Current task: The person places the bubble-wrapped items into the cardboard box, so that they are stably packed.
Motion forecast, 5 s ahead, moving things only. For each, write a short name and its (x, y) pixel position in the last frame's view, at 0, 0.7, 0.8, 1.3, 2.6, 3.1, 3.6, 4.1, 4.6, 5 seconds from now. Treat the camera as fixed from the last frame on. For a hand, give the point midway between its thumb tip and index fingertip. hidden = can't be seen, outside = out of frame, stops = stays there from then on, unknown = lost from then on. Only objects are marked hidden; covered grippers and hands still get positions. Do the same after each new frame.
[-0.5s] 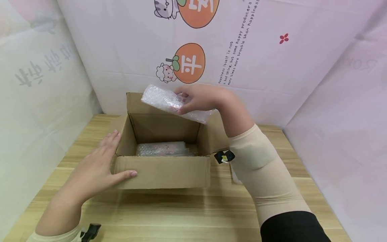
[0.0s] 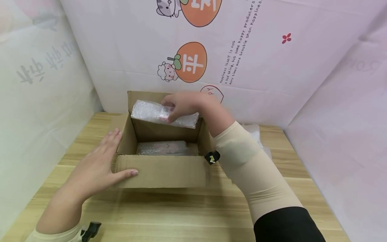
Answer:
bubble-wrapped pack with small red mark: (165, 114) (163, 125) (163, 125) (166, 129) (169, 146) stops
right hand: (168, 114) (165, 126) (165, 125) (166, 124) (226, 87) (260, 97) (272, 113) (276, 130) (271, 146) (269, 159)

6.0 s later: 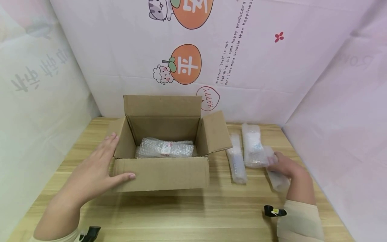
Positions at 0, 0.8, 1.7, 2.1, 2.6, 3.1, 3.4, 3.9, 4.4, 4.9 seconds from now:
bubble-wrapped tube with pink label: (275, 170) (278, 155) (271, 137) (267, 129) (263, 118) (256, 105) (247, 96) (225, 83) (198, 88) (175, 99)
right hand: (274, 159) (278, 146) (272, 130) (269, 122) (265, 110) (257, 98) (248, 90) (226, 80) (199, 83) (177, 94)

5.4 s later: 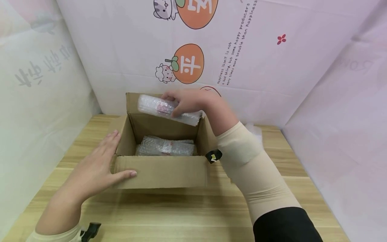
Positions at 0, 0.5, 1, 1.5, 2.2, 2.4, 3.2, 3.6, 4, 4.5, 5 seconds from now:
bubble-wrapped tube with pink label: (169, 110) (166, 122) (168, 134) stops
right hand: (170, 108) (166, 118) (170, 111) (200, 94) (249, 102) (257, 109) (266, 134) (263, 140) (261, 144) (260, 149) (262, 148)

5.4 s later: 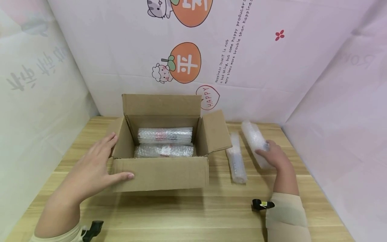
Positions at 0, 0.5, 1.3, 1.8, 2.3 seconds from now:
wide white bubble-wrapped pack: (257, 145) (260, 138) (254, 123) (247, 106) (234, 93)
right hand: (265, 144) (268, 139) (266, 125) (259, 110) (247, 97)

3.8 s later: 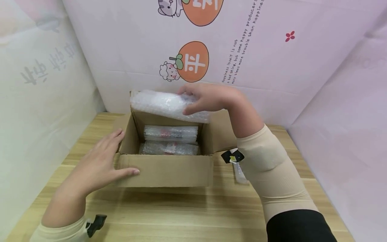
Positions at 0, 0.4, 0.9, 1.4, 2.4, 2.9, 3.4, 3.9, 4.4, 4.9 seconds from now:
wide white bubble-wrapped pack: (171, 107) (168, 119) (168, 130) (172, 150) stops
slim bubble-wrapped tube with blue label: (240, 172) (240, 172) (240, 172) (240, 172) (240, 172) (240, 172) (240, 172) (240, 172) (240, 172) (241, 159)
right hand: (184, 105) (180, 116) (176, 125) (171, 121) (220, 89) (251, 95) (254, 121) (248, 135) (243, 145) (241, 152)

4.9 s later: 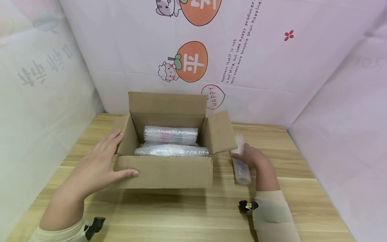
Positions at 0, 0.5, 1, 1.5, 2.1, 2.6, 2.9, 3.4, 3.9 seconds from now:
slim bubble-wrapped tube with blue label: (241, 160) (243, 159) (244, 159) (249, 151) (254, 141) (257, 132) (259, 124) (252, 111) (238, 100)
right hand: (240, 152) (243, 151) (244, 151) (251, 143) (255, 133) (259, 124) (260, 116) (252, 102) (240, 92)

